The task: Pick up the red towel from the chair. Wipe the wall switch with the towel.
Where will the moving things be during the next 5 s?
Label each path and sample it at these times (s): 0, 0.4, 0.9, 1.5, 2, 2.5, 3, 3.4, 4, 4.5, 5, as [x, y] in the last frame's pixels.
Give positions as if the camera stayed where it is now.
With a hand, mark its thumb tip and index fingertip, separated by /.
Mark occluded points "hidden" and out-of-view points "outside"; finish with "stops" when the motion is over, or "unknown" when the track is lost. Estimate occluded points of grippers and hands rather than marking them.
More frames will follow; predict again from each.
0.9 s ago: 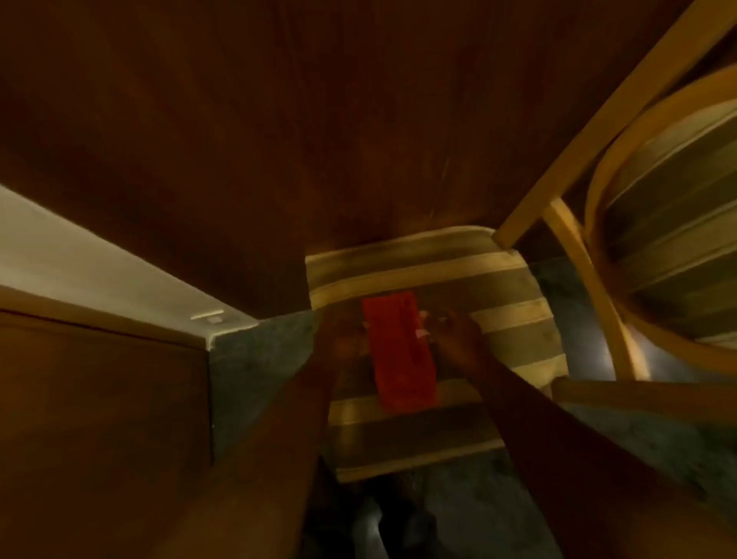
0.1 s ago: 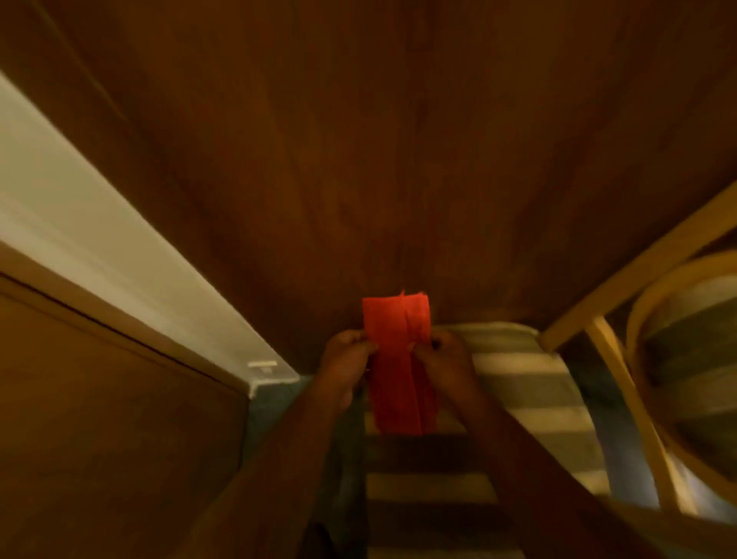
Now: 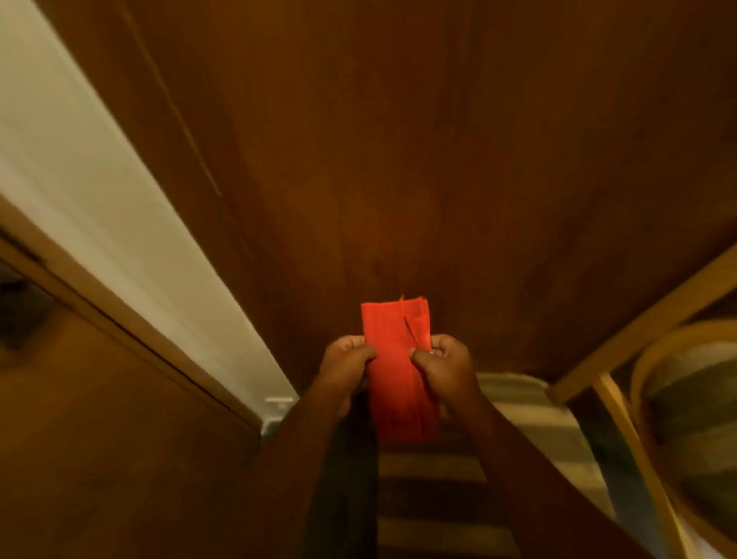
red folded towel: [398, 370] [222, 126] outside outside outside outside outside outside outside outside outside
left hand: [376, 352]/[384, 347] [160, 69]/[169, 68] unknown
right hand: [413, 354]/[413, 349] [243, 80]/[248, 66] unknown

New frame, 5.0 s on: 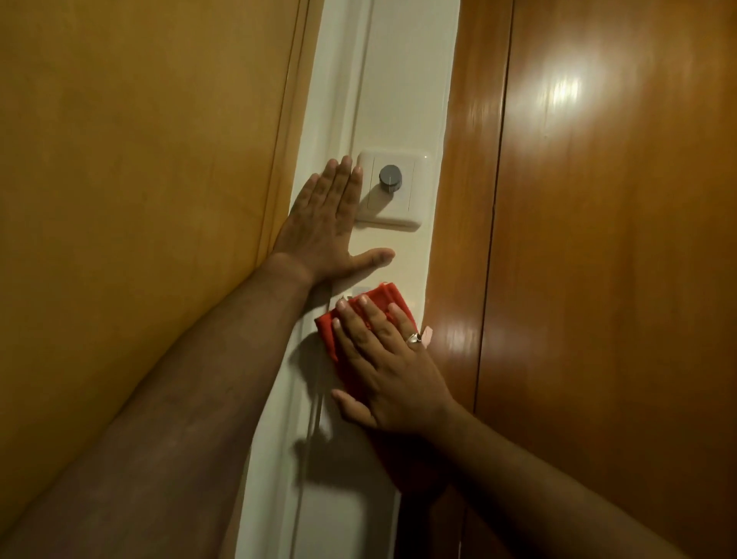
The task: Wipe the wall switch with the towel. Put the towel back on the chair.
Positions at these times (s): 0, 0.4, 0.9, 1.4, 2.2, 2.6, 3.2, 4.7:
red folded towel: [388, 385] [383, 394] [401, 399] [387, 393] [385, 396] [385, 390] [378, 391] outside
left hand: [391, 250]/[357, 166] [391, 252]/[356, 168] [392, 250]/[356, 168] [393, 251]/[358, 167] [391, 252]/[357, 169] [392, 251]/[355, 171] [333, 277]/[317, 271] outside
right hand: [333, 385]/[337, 320] [330, 350]/[381, 302] [346, 401]/[358, 331] [316, 391]/[342, 321] [319, 399]/[333, 330] [332, 338]/[394, 297] [376, 339]/[435, 303] outside

